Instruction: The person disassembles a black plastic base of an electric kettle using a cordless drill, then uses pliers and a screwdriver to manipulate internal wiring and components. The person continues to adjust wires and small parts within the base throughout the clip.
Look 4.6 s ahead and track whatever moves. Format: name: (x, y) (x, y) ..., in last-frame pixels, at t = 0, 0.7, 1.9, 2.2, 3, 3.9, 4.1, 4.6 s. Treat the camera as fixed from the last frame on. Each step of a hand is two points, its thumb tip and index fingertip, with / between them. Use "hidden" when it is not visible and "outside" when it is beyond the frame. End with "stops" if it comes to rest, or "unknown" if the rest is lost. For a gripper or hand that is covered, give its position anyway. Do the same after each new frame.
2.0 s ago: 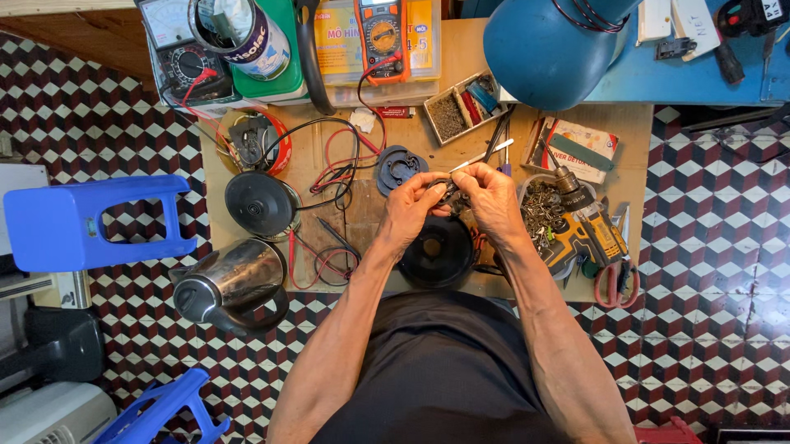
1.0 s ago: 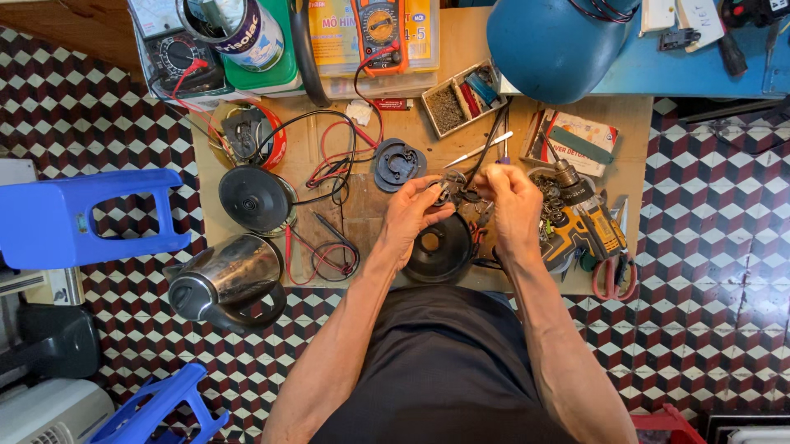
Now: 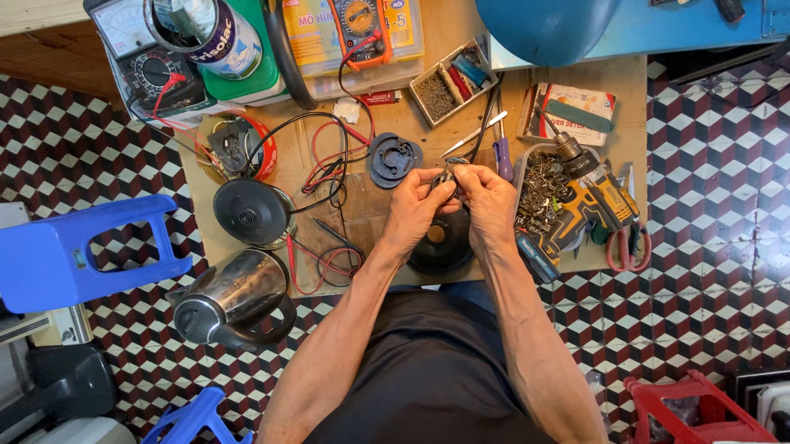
small black kettle connector with metal contacts: (443, 183) (432, 188) (372, 176) (380, 177) (427, 190) (430, 207) (433, 210) (426, 214)
yellow and black cordless drill: (592, 197) (592, 197) (592, 197) (601, 189) (684, 80) (655, 85) stops
left hand: (447, 184)/(444, 174) (436, 194)/(432, 183) (376, 174)/(370, 169) (385, 176)/(378, 170) (433, 184)/(419, 180) (436, 207)/(420, 198) (438, 208)/(423, 201) (428, 207)/(412, 200)
right hand: (460, 169)/(456, 169) (444, 173)/(439, 177) (545, 224)/(551, 218) (538, 211)/(567, 220) (644, 112)/(656, 108) (620, 213)/(625, 208) (603, 211)/(596, 206) (592, 200)/(583, 198)

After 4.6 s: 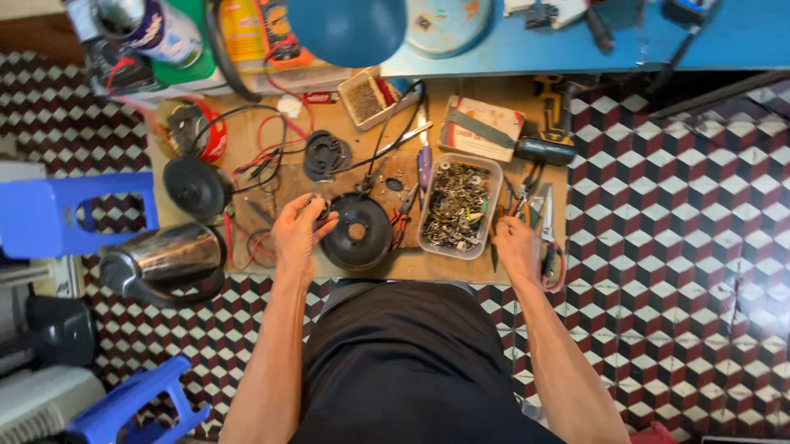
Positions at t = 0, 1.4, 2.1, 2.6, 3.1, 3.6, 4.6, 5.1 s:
small black kettle connector with metal contacts: (320, 207) (333, 213) (334, 205) (328, 194) (329, 189) (334, 202) (330, 213) (329, 217)
clear plastic tub of screws: (459, 207) (459, 207) (459, 207) (459, 207) (459, 207) (459, 207) (479, 205) (469, 204)
left hand: (316, 200)/(313, 194) (327, 214)/(334, 208) (329, 200)/(336, 195) (324, 194)/(333, 189) (322, 190)/(331, 184) (323, 196)/(330, 188) (327, 210)/(329, 203) (325, 214)/(327, 206)
right hand: (501, 222)/(499, 221) (413, 163)/(419, 155) (325, 204)/(326, 191) (324, 194)/(325, 168) (336, 191)/(342, 200) (341, 197)/(349, 213) (493, 247)/(502, 243) (490, 244)/(485, 244)

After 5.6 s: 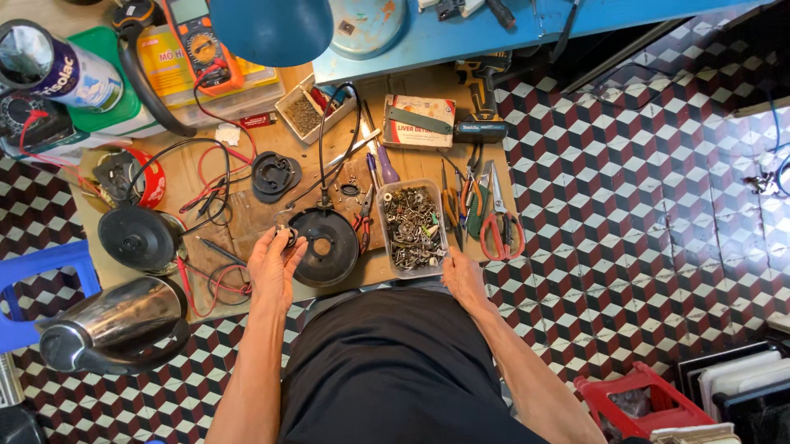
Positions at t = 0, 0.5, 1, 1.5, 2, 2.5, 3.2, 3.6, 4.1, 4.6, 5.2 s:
small black kettle connector with metal contacts: (286, 234) (291, 232) (285, 236) (280, 237) (276, 239) (302, 244) (297, 229) (250, 218) (247, 211) (255, 203) (255, 193)
clear plastic tub of screws: (412, 228) (414, 212) (409, 218) stops
round black kettle base: (321, 247) (321, 247) (321, 247) (321, 247) (321, 247) (321, 247) (297, 250) (260, 254) stops
left hand: (283, 231)/(282, 226) (285, 230)/(285, 224) (279, 233)/(280, 227) (273, 234)/(274, 229) (267, 237)/(268, 230) (297, 245)/(298, 238) (295, 234)/(301, 222) (246, 217)/(256, 209) (243, 215)/(254, 206) (245, 209)/(258, 194) (249, 196)/(264, 189)
right hand: (448, 257)/(447, 256) (448, 243)/(440, 233) (488, 236)/(483, 236) (469, 251)/(465, 237) (467, 236)/(468, 225) (358, 257)/(371, 269) (352, 260)/(354, 274) (330, 272)/(337, 276) (281, 232)/(287, 232) (270, 189)/(273, 195) (264, 185)/(267, 190)

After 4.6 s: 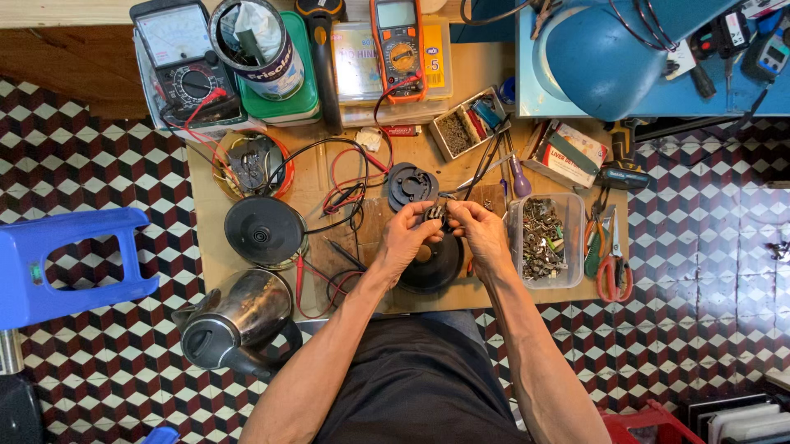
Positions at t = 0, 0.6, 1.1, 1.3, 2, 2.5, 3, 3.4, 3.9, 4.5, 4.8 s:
small black kettle connector with metal contacts: (434, 215) (434, 205) (419, 203) (414, 207) (426, 216) (438, 224) (452, 223) (429, 228) (433, 254) (429, 213) (436, 218)
orange-handled metal file: hidden hidden hidden hidden outside outside outside outside outside (394, 40) (528, 292)
left hand: (437, 222)/(435, 206) (439, 209)/(438, 201) (425, 207)/(423, 201) (421, 211)/(417, 204) (430, 221)/(424, 214) (446, 232)/(440, 222) (462, 228)/(448, 220) (443, 228)/(437, 225) (441, 254)/(436, 249) (429, 219)/(433, 209) (438, 219)/(436, 211)
right hand: (455, 204)/(446, 208) (447, 198)/(442, 202) (467, 213)/(458, 226) (459, 211)/(454, 224) (446, 212)/(443, 212) (455, 219)/(449, 222) (467, 212)/(459, 215) (454, 193)/(472, 206) outside (464, 75)/(472, 77) (548, 321)/(527, 293)

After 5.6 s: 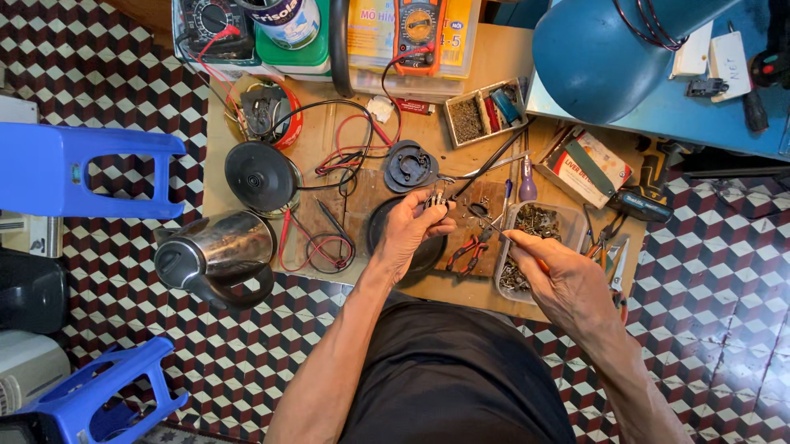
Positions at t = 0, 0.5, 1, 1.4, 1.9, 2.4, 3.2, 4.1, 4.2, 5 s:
orange-handled metal file: (515, 244) (508, 247) (503, 249) (496, 247) (498, 252) (494, 253) (493, 253) (487, 252) stops
right hand: (515, 255)/(510, 232) (508, 259)/(499, 240) (503, 261)/(495, 241) (498, 260)/(495, 242) (490, 262)/(495, 236) (499, 252)/(484, 244) (493, 251)/(479, 260) (490, 250)/(479, 265) (491, 251)/(483, 269) (490, 250)/(477, 252)

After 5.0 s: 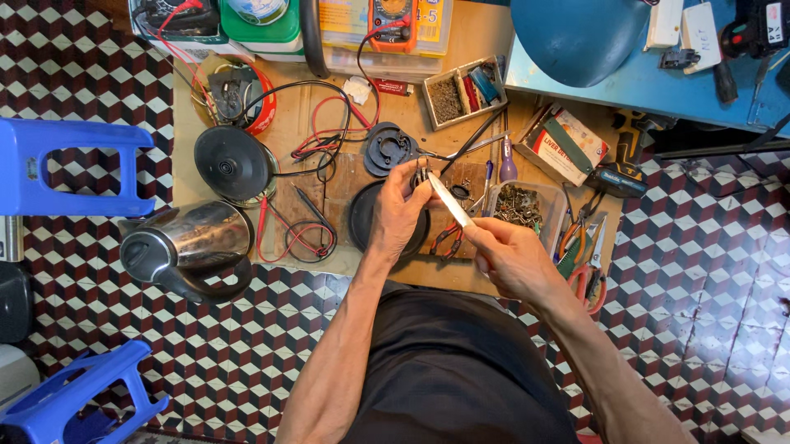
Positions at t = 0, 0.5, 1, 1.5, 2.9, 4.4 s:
small black kettle connector with metal contacts: (420, 179) (423, 177) (428, 179) (424, 183) (401, 194) (441, 151)
orange-handled metal file: (472, 228) (495, 211) (492, 213) (480, 208) (532, 227) (548, 200)
left hand: (428, 181)/(425, 164) (427, 184)/(430, 168) (432, 187)/(432, 168) (429, 185)/(428, 166) (402, 194)/(404, 185) (437, 141)/(439, 147)
right hand: (474, 229)/(462, 233) (495, 226)/(486, 200) (493, 228)/(486, 207) (483, 225)/(485, 209) (527, 227)/(529, 217) (457, 138)/(449, 145)

